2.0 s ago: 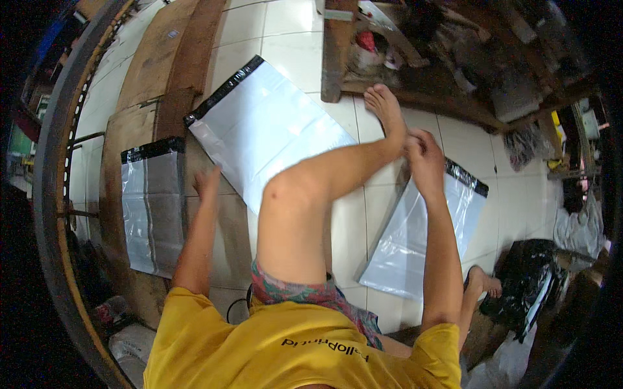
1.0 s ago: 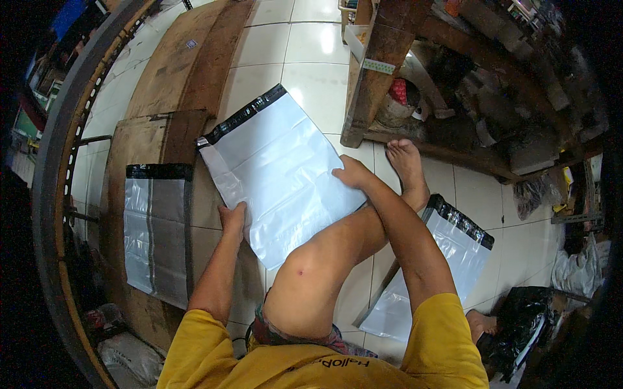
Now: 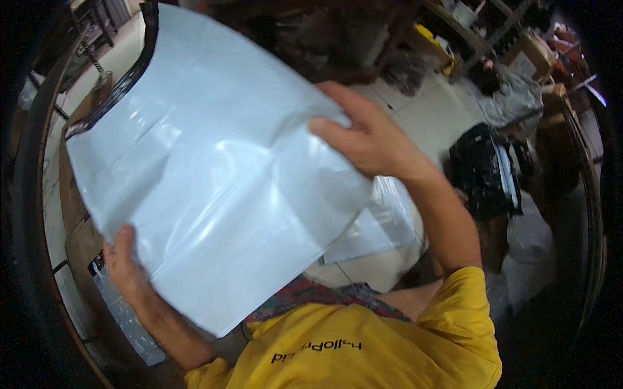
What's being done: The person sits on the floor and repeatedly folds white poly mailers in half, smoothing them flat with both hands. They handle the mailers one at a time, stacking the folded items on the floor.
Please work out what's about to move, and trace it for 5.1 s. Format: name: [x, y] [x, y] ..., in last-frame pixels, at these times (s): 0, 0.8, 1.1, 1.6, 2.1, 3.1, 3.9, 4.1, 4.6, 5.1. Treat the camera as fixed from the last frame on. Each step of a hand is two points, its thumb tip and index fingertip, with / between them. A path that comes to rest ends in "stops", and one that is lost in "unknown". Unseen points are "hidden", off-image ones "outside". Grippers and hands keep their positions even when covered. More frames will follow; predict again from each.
stack of white poly mailers with black strips: [219, 165] [372, 181] [368, 180] [360, 185] [361, 184] [360, 188] [357, 190] [357, 189] [358, 190] [355, 194]
left hand: [124, 225]/[120, 214] [338, 182]/[339, 180] [335, 184]/[332, 185] [328, 192]/[323, 188] [328, 194]/[316, 187] [324, 216]/[316, 214] [326, 217]/[312, 212] [326, 211]/[313, 212] [321, 166]/[306, 165] [318, 164]/[309, 170]
right hand: [314, 126]/[306, 101] [423, 207]/[426, 195] [417, 209]/[421, 200] [405, 215]/[407, 208] [405, 215]/[406, 207] [408, 214]/[415, 206] [405, 206]/[407, 206] [407, 205]/[409, 205] [398, 175]/[400, 173] [402, 174]/[405, 176]

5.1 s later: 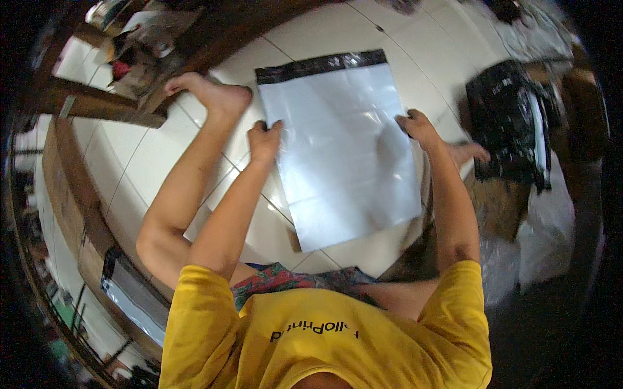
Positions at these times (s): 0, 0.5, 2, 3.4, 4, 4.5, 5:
left hand: [281, 122]/[275, 127] [291, 167]/[275, 161] [339, 250]/[353, 220] [335, 252]/[347, 224] [391, 184]/[405, 165] [387, 103]/[397, 85] [380, 161]/[396, 141]
right hand: [400, 116]/[405, 117] [406, 162]/[415, 161] [378, 211]/[375, 193] [373, 199]/[401, 179] [368, 199]/[398, 179] [367, 204]/[399, 183] [301, 219]/[333, 194]

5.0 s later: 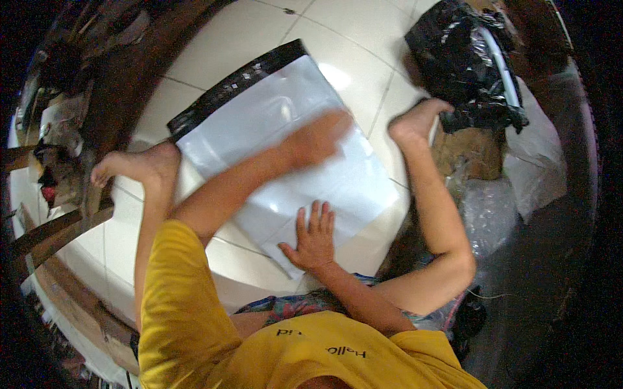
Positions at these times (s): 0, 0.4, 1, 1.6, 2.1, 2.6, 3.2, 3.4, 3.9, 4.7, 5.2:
stack of white poly mailers with black strips: [290, 163] [290, 163] [290, 163] [290, 163] [291, 160] [294, 158] [306, 181] [291, 193] [286, 196] [263, 210] [243, 222]
left hand: [335, 159]/[345, 130] [299, 197]/[305, 162] [288, 176]/[295, 142] [245, 142]/[254, 116] [243, 88]/[235, 72] [239, 89]/[238, 79] [218, 191]/[218, 181] [227, 206]/[227, 200] [234, 205]/[235, 203] [247, 205]/[238, 192] [234, 219]/[223, 201]
right hand: [280, 245]/[301, 208] [283, 242]/[305, 206] [282, 243]/[303, 207] [282, 243]/[304, 208] [341, 230]/[347, 233] [337, 225]/[342, 223] [381, 167]/[389, 152] [366, 166]/[375, 145] [338, 175]/[348, 153] [283, 203]/[300, 169] [251, 213]/[263, 183]

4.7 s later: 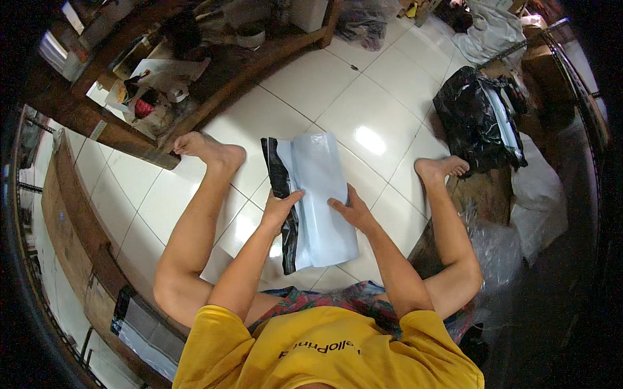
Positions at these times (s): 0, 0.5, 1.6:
stack of white poly mailers with black strips: [311, 202] [294, 204] [333, 160]
left hand: [302, 192]/[293, 186] [291, 196]/[280, 188] [311, 225]/[281, 182]
right hand: [329, 200]/[346, 183] [305, 196]/[315, 185] [266, 246]/[260, 148]

